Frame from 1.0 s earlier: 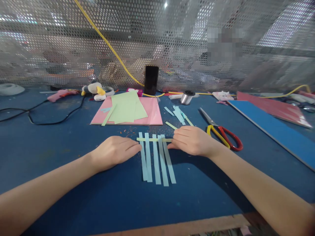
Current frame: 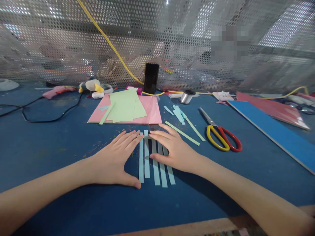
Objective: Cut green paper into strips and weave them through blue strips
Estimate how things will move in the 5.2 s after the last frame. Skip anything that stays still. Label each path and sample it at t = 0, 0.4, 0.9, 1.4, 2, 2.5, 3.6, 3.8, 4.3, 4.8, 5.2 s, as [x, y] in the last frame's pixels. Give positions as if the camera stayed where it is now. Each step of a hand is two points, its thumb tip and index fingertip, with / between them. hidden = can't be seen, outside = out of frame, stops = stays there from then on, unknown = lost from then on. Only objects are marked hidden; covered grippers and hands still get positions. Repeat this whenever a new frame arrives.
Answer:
green paper strip: hidden hidden hidden [149, 138] [143, 138] [141, 139] [143, 142] stops
left hand: [139, 187]/[143, 137] [139, 188]/[143, 137] [140, 187]/[141, 137] [132, 146]/[136, 133] [130, 144]/[139, 141] [133, 152]/[141, 142] [141, 169]/[144, 144] [142, 168]/[144, 144] [142, 172]/[143, 147] [140, 173]/[142, 146] [140, 175]/[141, 146]
right hand: [150, 158]/[149, 135] [144, 165]/[143, 135] unknown

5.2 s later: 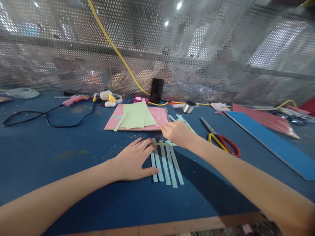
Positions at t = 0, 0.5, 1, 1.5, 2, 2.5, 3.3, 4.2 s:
pink paper pack in plastic: [136, 119] [141, 123] [144, 123] [144, 123] [144, 123] [144, 124] [144, 123] [142, 126]
light green paper sheets: [137, 115] [141, 119] [144, 120] [144, 120] [144, 120] [143, 120] [141, 120] [140, 121]
wider green paper strip: [120, 122] [124, 126] [125, 126] [125, 126] [125, 126] [125, 126] [124, 126] [123, 130]
right hand: [168, 130]/[166, 133] [171, 138]/[170, 141] [181, 135]/[177, 133] [189, 135]/[192, 140] [177, 119]/[176, 120] [166, 127]/[172, 126] [166, 122]/[166, 115] [169, 121]/[169, 117]

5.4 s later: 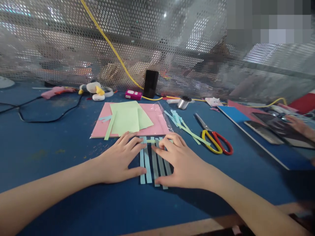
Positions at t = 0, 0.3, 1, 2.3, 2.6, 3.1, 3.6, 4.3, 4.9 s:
light blue paper strip: [155, 162] [154, 159] [152, 148] [156, 159] [154, 161] [154, 158] [156, 161] [153, 160] [153, 161]
wider green paper strip: [110, 127] [110, 127] [110, 127] [110, 120] [109, 120] [110, 119] [113, 118] stops
left hand: [146, 171]/[146, 147] [145, 170]/[146, 147] [146, 170]/[147, 148] [136, 129]/[137, 131] [136, 129]/[138, 132] [136, 131]/[143, 131] [136, 132]/[141, 135] stops
right hand: [155, 182]/[152, 149] [157, 182]/[157, 167] [159, 168]/[147, 161] [159, 159]/[149, 154] [155, 162]/[148, 156] [158, 162]/[147, 155] [161, 162]/[149, 154] [159, 160]/[150, 155] [158, 162]/[151, 157]

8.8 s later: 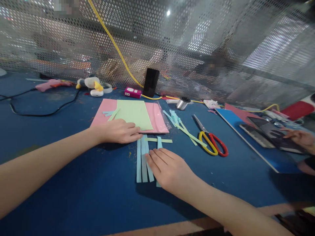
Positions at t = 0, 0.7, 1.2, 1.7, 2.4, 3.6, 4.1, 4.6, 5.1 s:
light blue paper strip: [158, 184] [158, 184] [158, 184] [158, 184] [160, 162] [162, 164] stops
light blue paper strip: hidden hidden hidden [163, 165] [165, 167] [166, 167] [161, 153] [164, 165] [164, 160]
right hand: [153, 163]/[147, 156] [154, 162]/[145, 156] [154, 162]/[143, 154] [163, 150]/[155, 145] [163, 153]/[160, 147] [164, 181]/[152, 146] [161, 171]/[151, 160] [170, 171]/[151, 160] [167, 187]/[156, 170]

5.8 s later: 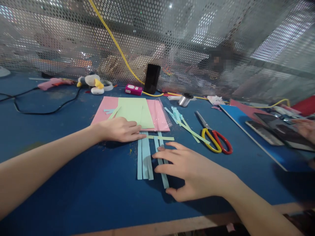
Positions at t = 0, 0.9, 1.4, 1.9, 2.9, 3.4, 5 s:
light blue paper strip: [161, 162] [156, 169] [153, 168] [157, 167] [154, 154] [154, 152] [153, 156]
right hand: [169, 189]/[159, 175] [167, 157]/[157, 157] [158, 177]/[145, 169] [159, 169]/[157, 171] [158, 158]/[150, 156] [158, 157]/[151, 154] [169, 142]/[164, 138]

